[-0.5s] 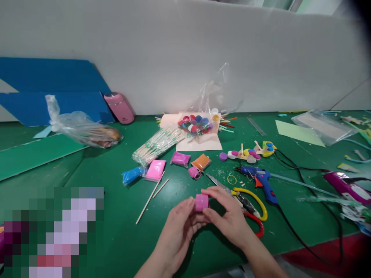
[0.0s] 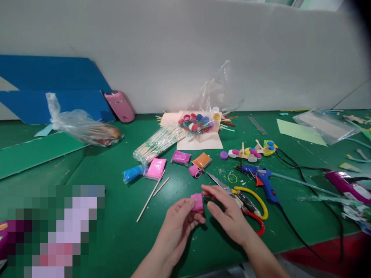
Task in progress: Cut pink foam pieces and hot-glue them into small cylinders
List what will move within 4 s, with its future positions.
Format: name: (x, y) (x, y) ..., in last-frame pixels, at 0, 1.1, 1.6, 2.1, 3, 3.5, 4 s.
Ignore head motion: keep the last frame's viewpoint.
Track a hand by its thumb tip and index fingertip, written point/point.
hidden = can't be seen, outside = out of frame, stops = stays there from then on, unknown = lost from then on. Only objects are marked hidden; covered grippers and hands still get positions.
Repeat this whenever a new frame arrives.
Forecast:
small pink cylinder: (197, 202) (198, 203) (200, 206) stops
left hand: (196, 200)/(200, 205) (198, 200)/(206, 197) (198, 206)/(205, 198) (198, 209)/(205, 201) (199, 219)/(195, 191) (201, 220)/(201, 198) (198, 207)/(201, 195)
right hand: (207, 206)/(201, 189) (204, 212)/(199, 196) (204, 217)/(201, 200) (204, 221)/(200, 203) (206, 218)/(200, 197) (209, 212)/(201, 195) (208, 211)/(198, 196)

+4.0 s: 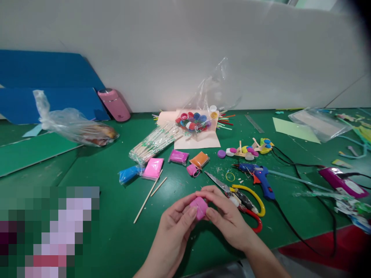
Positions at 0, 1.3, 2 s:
right hand: (207, 210)/(196, 195) (203, 200)/(190, 195) (202, 197)/(189, 196)

